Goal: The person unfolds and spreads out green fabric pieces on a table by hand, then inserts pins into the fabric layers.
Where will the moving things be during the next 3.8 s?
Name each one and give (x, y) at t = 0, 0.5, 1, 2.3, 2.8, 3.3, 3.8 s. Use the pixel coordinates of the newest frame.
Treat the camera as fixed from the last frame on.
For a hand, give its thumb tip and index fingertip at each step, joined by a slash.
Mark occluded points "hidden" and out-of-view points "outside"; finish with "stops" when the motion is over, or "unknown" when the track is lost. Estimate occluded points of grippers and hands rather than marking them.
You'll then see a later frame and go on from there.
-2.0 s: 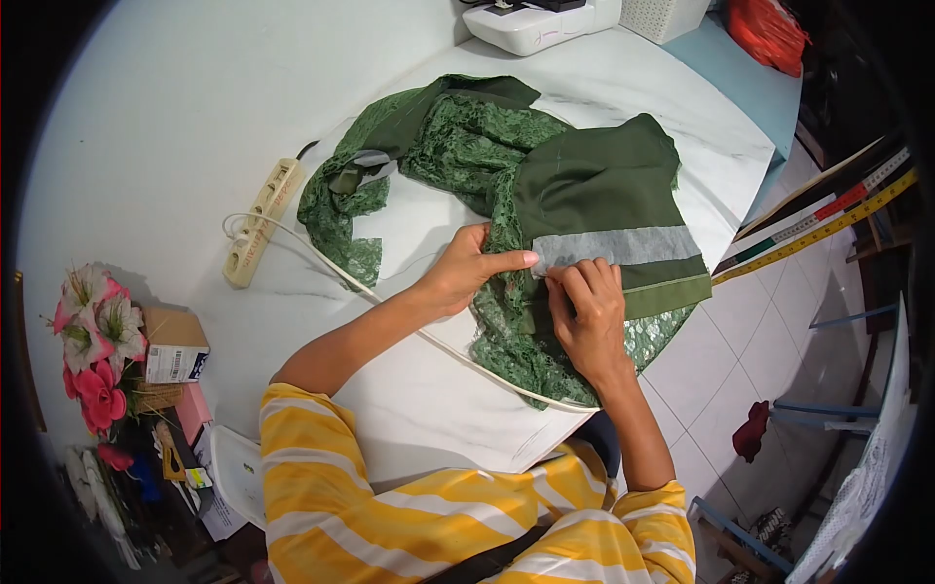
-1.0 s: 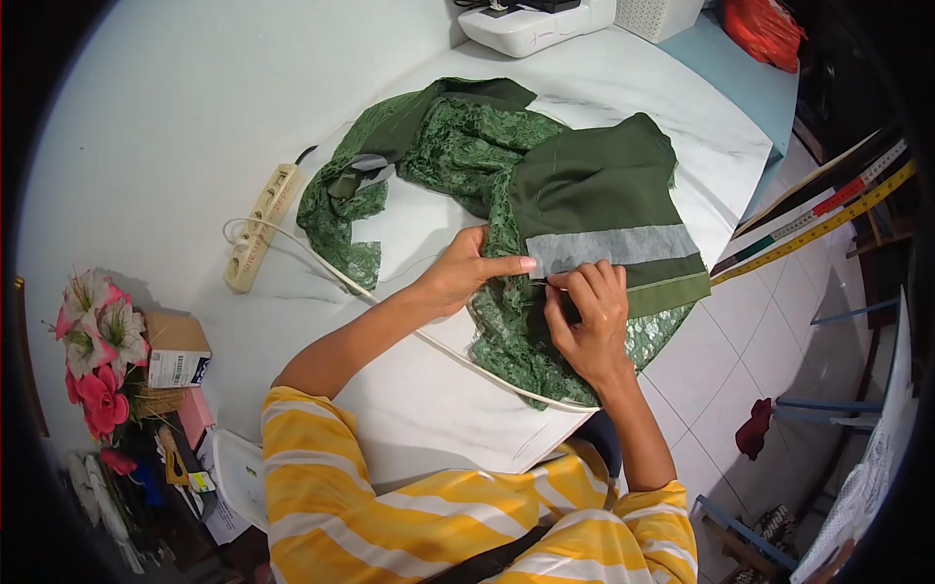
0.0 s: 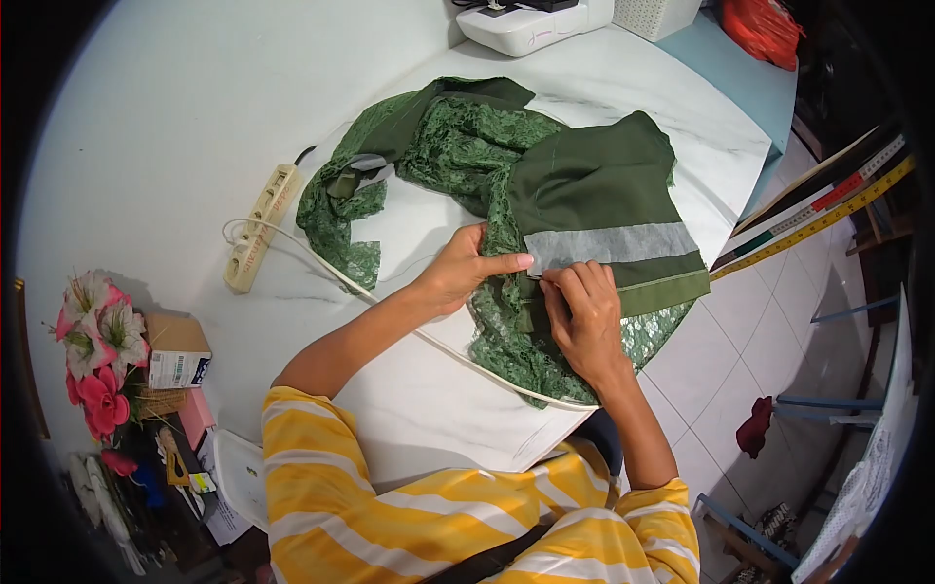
red-handled seam ripper: (542, 279) (541, 285) (570, 287) (560, 301) (569, 299) (569, 254) (574, 260)
left hand: (528, 265)/(525, 246) (528, 269)/(525, 249) (522, 260)/(520, 240) (527, 291)/(529, 277) (531, 278)/(532, 272) (518, 246)/(521, 240) (517, 247)/(520, 239)
right hand: (549, 292)/(549, 281) (549, 294)/(547, 284) (557, 298)/(560, 289) (553, 306)/(548, 298) (555, 306)/(552, 300) (553, 257)/(556, 264) (552, 263)/(552, 260)

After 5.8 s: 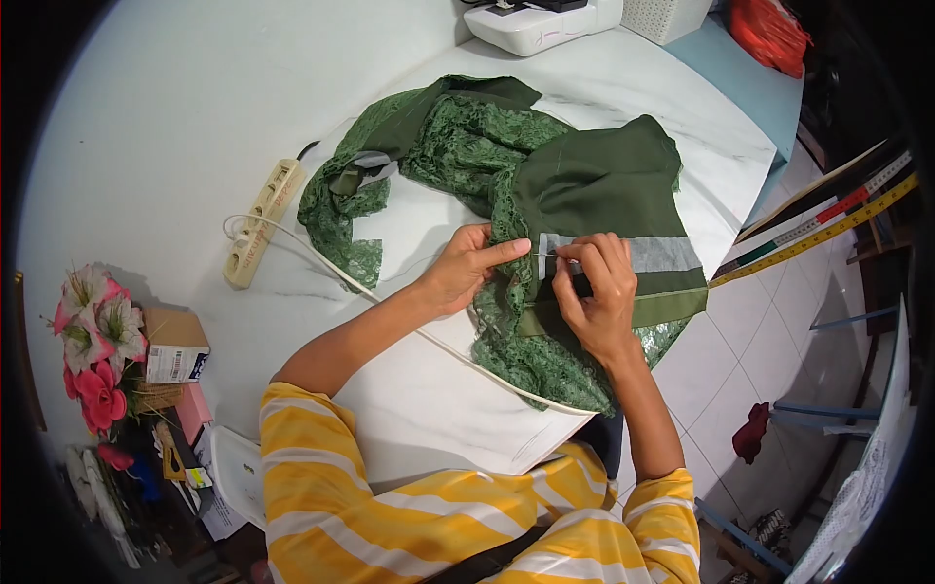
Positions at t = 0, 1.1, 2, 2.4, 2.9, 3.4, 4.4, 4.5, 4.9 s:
red-handled seam ripper: hidden (551, 250) (561, 258) (554, 256) (550, 261) (547, 270) (566, 263) stops

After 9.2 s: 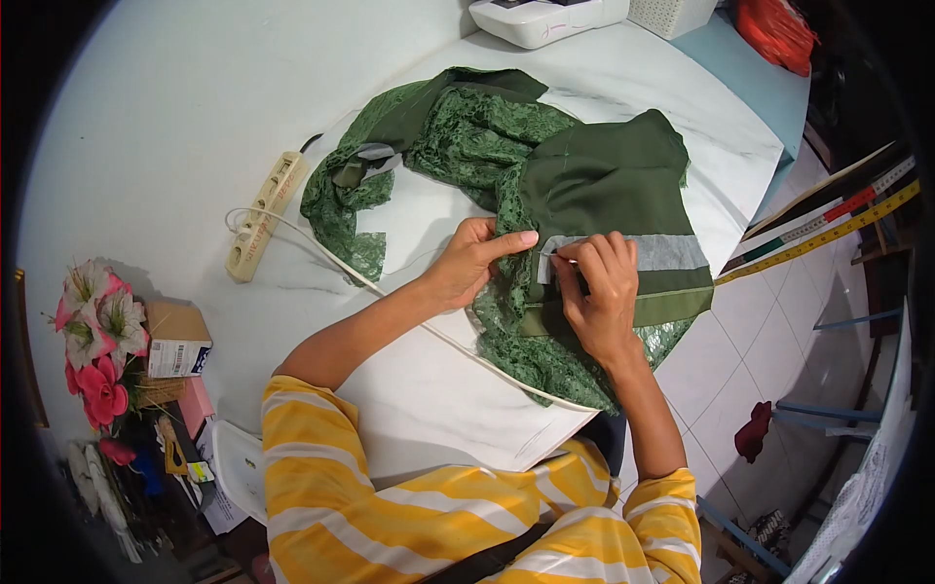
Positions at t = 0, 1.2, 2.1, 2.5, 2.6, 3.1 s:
red-handled seam ripper: (561, 258) (547, 253) (559, 264) (548, 299) (544, 299) (551, 328)
left hand: (527, 240)/(532, 239) (526, 241)/(531, 239) (530, 243)/(537, 238) (531, 224)/(534, 222) (532, 227)/(534, 226) (526, 217)/(528, 216)
right hand: (563, 256)/(566, 254) (553, 268)/(553, 262) (559, 269)/(564, 267) (539, 292)/(558, 295) (534, 293)/(551, 296) (540, 322)/(555, 325)

